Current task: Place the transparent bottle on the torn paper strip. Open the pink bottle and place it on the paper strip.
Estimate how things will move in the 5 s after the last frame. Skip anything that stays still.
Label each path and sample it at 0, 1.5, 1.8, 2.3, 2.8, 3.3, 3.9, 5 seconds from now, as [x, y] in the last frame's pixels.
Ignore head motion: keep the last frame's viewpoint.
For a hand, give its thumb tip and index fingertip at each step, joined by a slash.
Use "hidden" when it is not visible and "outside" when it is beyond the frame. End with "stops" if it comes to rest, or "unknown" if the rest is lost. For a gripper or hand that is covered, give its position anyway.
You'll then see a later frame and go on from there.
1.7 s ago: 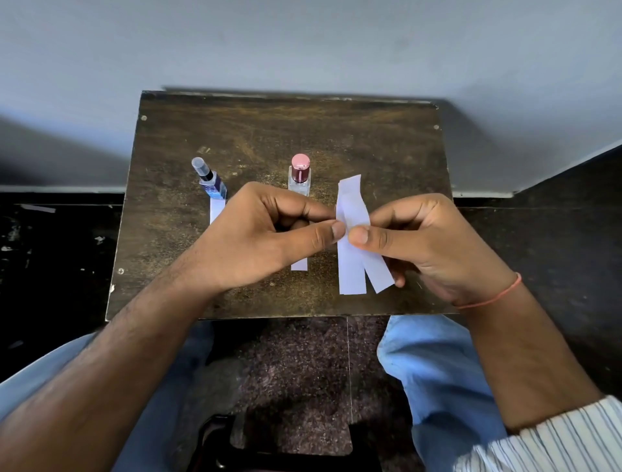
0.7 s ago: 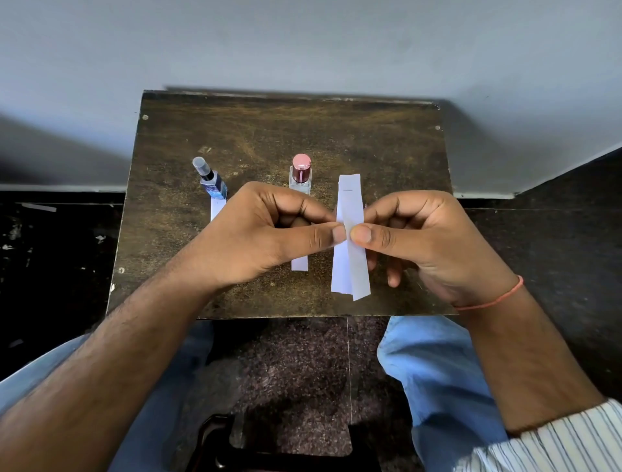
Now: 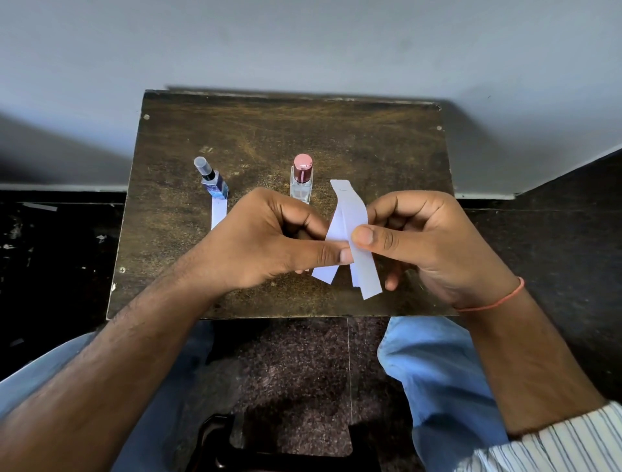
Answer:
stapled bunch of white paper strips: [358, 238] [342, 261] [347, 265] [348, 272] [430, 235] [445, 240] [442, 239] hidden
single white paper strip: [333, 241] [304, 216] [307, 217] [310, 222] [313, 227] [311, 246] [311, 246] [322, 240]
pink perfume bottle: hidden hidden hidden [350, 217] [350, 217] [350, 217] [350, 217] [387, 215]
left hand: [343, 248]/[327, 253] [318, 216]/[329, 196] [321, 222]/[334, 196] [315, 211]/[325, 202] [321, 213]/[324, 188] [316, 228]/[319, 201] [317, 227]/[316, 198] [319, 220]/[330, 205]
right hand: [353, 234]/[359, 231] [343, 242]/[338, 230] [340, 234]/[337, 238] [342, 237]/[342, 246] [438, 205]/[429, 207] [445, 220]/[448, 226] [425, 205]/[435, 181] [389, 183]/[358, 159]

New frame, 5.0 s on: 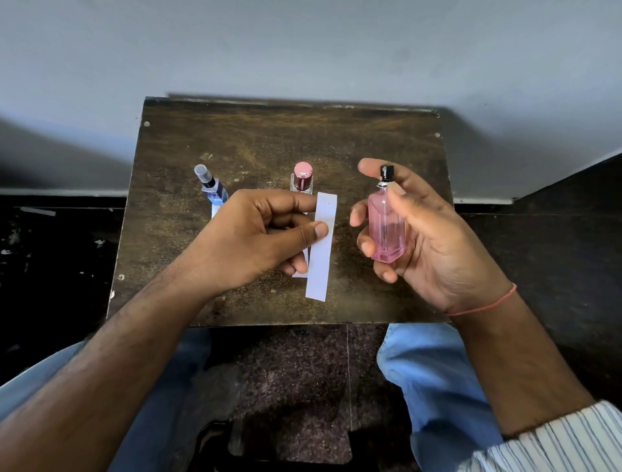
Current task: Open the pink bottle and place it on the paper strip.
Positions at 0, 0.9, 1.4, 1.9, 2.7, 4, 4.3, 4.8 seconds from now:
single white paper strip: [322, 247] [330, 246] [331, 248] [333, 250] [337, 251] [358, 250] [363, 250] [364, 240]
pink perfume bottle: [387, 224] [384, 225] [388, 222] [392, 221] [398, 224] [426, 237] [428, 239] [431, 237]
left hand: [319, 228]/[330, 212] [327, 232]/[334, 202] [329, 233]/[331, 201] [332, 235]/[340, 202] [336, 236]/[344, 202] [359, 235]/[366, 203] [365, 234]/[374, 202] [361, 225]/[372, 198]
right hand: [389, 191]/[358, 168] [361, 186]/[356, 235] [358, 192]/[354, 232] [365, 190]/[363, 237] [374, 191]/[367, 229] [414, 250]/[416, 220] [418, 254]/[419, 209] [432, 216]/[430, 214]

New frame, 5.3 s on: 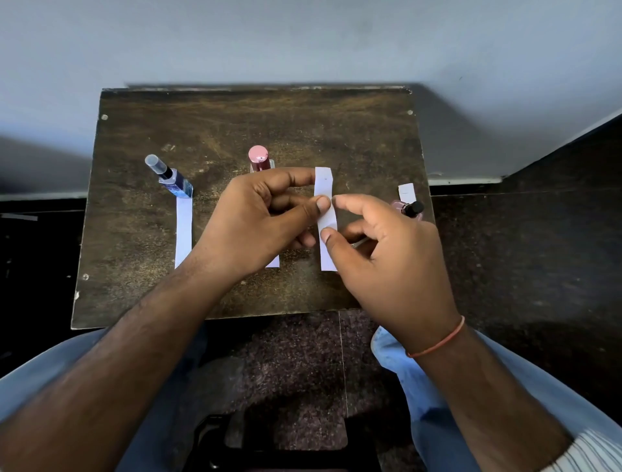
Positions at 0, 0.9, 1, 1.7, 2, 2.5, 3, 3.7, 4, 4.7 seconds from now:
single white paper strip: [327, 219] [325, 231] [325, 230] [325, 223] [327, 222] [326, 221] [338, 234] stops
pink perfume bottle: [404, 209] [404, 209] [404, 209] [404, 209] [404, 209] [404, 209] [404, 209] [392, 220] [374, 246] [366, 248]
metallic pink bottle cap: hidden hidden hidden [234, 232] [234, 232] [234, 232] [289, 239] [340, 204] [343, 194] [346, 207]
left hand: [319, 204]/[325, 179] [311, 214]/[308, 238] [308, 227]/[300, 256] [259, 283]/[227, 318] [245, 242]/[210, 273] [255, 247]/[235, 216] [302, 255]/[297, 240] [338, 224]/[336, 199] [335, 212]/[337, 185] [339, 222]/[342, 203]
right hand: [332, 228]/[334, 201] [328, 232]/[333, 199] [329, 231]/[333, 198] [348, 224]/[343, 223] [351, 221]/[346, 215] [329, 222]/[338, 216] [356, 312]/[402, 315] [391, 234]/[395, 203] [372, 255]/[369, 221] [356, 251]/[356, 190]

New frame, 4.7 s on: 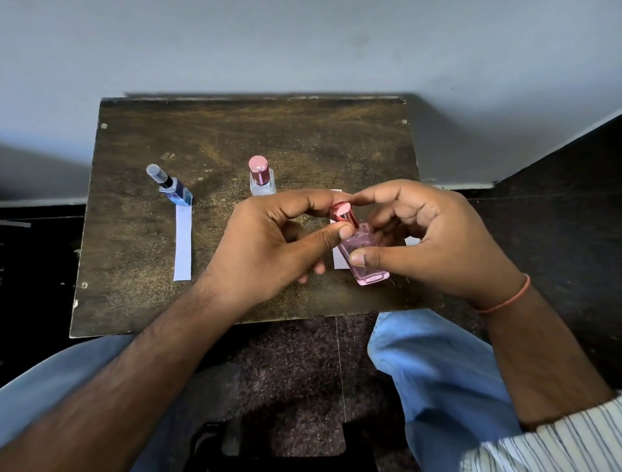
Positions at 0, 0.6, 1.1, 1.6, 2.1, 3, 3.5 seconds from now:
pink perfume bottle: [363, 255] [357, 233] [357, 187] [338, 178] stops
metallic pink bottle cap: [344, 215] [351, 203] [369, 158] [352, 154] [347, 163] stops
left hand: [337, 230]/[340, 211] [346, 235]/[338, 192] [337, 254]/[343, 231] [339, 255]/[347, 229] [336, 257]/[343, 232] [346, 252]/[354, 228] [346, 252]/[355, 228]
right hand: [354, 257]/[354, 198] [354, 239]/[364, 197] [358, 195]/[372, 168] [344, 187]/[355, 164] [342, 196]/[353, 167] [416, 263]/[397, 214] [416, 257]/[400, 207]

